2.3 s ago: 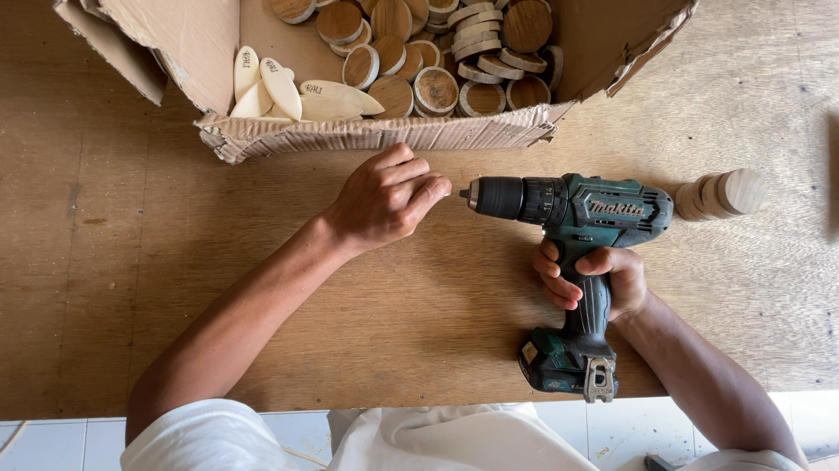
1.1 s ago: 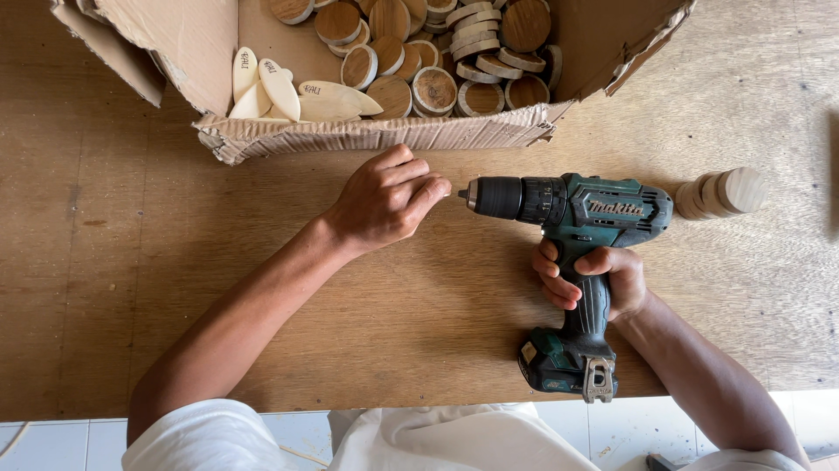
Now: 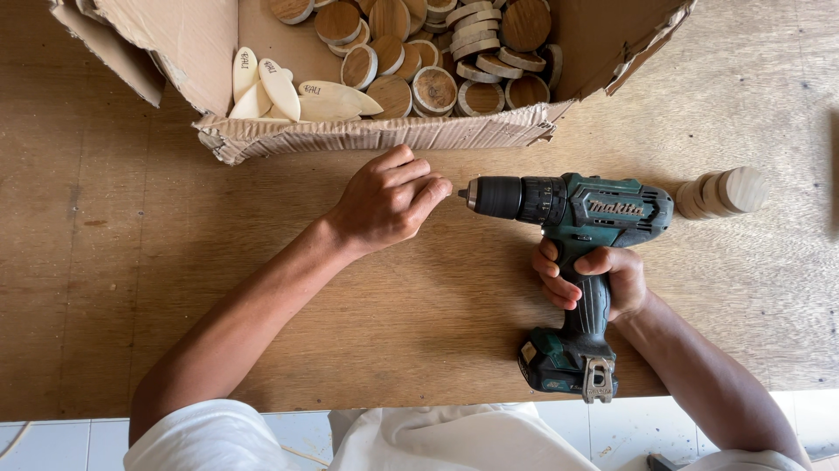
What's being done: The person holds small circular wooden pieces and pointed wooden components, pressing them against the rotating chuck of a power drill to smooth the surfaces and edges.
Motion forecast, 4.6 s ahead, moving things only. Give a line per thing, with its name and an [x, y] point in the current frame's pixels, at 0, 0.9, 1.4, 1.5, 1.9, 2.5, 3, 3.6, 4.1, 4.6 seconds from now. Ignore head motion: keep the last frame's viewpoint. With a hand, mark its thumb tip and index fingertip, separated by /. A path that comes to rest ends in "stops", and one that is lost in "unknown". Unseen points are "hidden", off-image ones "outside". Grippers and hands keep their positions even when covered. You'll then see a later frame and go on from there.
left hand: [440, 179]/[437, 191] [439, 180]/[436, 192] [440, 180]/[436, 193] [439, 180]/[436, 193] [442, 179]/[441, 189] [444, 196]/[455, 174] [444, 205]/[449, 172] stops

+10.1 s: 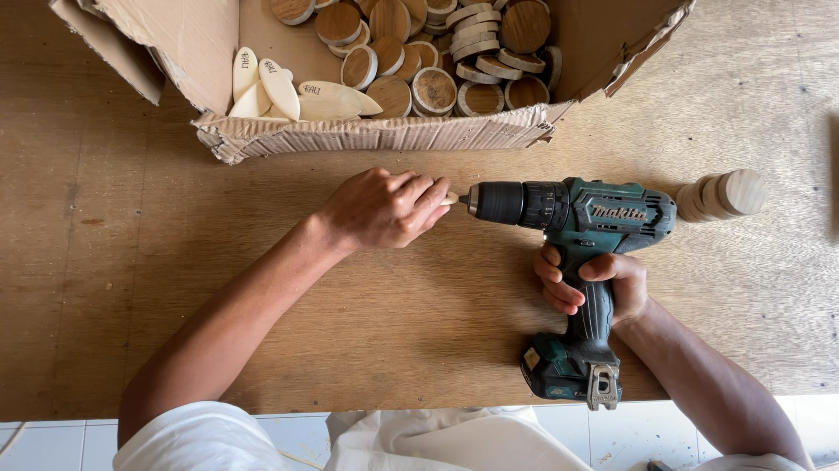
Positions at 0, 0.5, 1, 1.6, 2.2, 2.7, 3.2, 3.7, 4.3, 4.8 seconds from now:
left hand: [440, 208]/[446, 184] [431, 202]/[439, 190] [433, 205]/[435, 196] stops

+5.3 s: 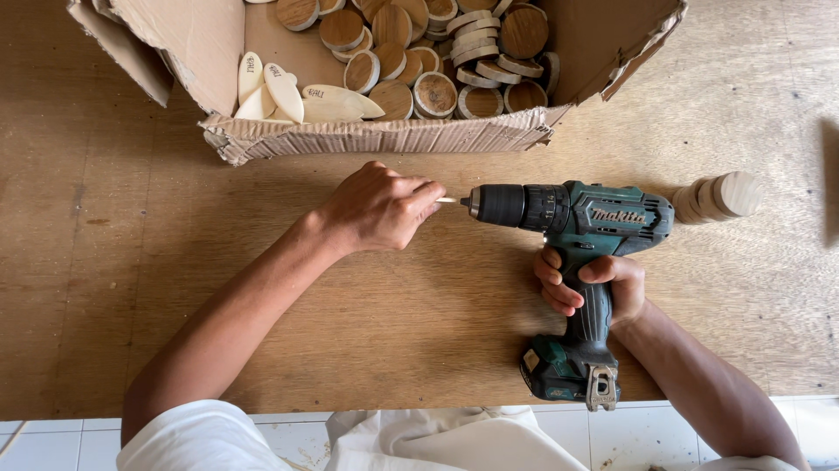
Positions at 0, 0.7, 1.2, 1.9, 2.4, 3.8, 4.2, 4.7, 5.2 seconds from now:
pale surfboard-shaped wooden piece: [443, 199] [443, 199] [420, 180] [445, 217] [453, 226] [446, 222] [455, 196] [615, 160] [653, 150]
left hand: [434, 204]/[435, 200] [435, 200]/[431, 199] [413, 187]/[414, 187] [439, 233]/[472, 205] [447, 240]/[477, 210] [453, 222]/[453, 220] [464, 205]/[483, 177] [628, 157]/[668, 148] [679, 142]/[707, 133]
right hand: [593, 280]/[558, 260] [593, 280]/[555, 260] [595, 277]/[555, 257] [594, 273]/[544, 248] [589, 271]/[540, 247] stops

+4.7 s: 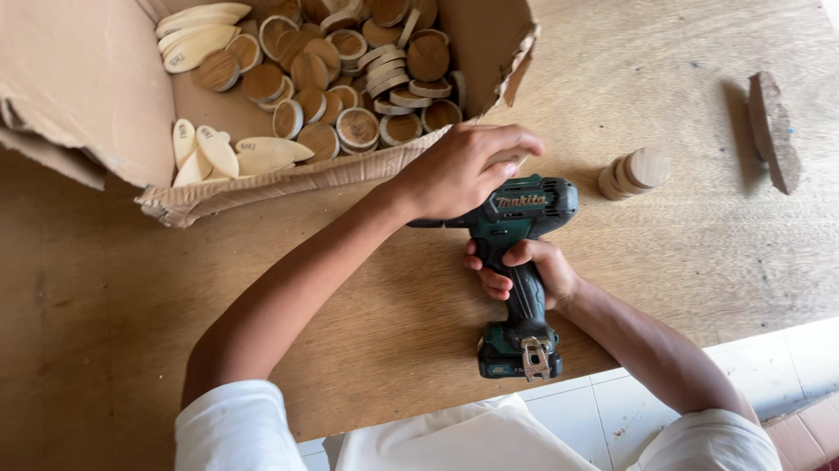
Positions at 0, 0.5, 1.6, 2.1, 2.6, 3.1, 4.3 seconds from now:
pale surfboard-shaped wooden piece: [511, 164] [568, 139] [576, 127] [545, 140] stops
pale surfboard-shaped wooden piece: [199, 48] [199, 48] [199, 48] [199, 48] [199, 48] [222, 38] [230, 33]
left hand: [516, 162]/[545, 148] [584, 130]/[607, 118] [578, 139]/[586, 128] [450, 128]/[470, 109] [273, 164]/[264, 132] [194, 79]/[199, 50] [198, 34]/[192, 5]

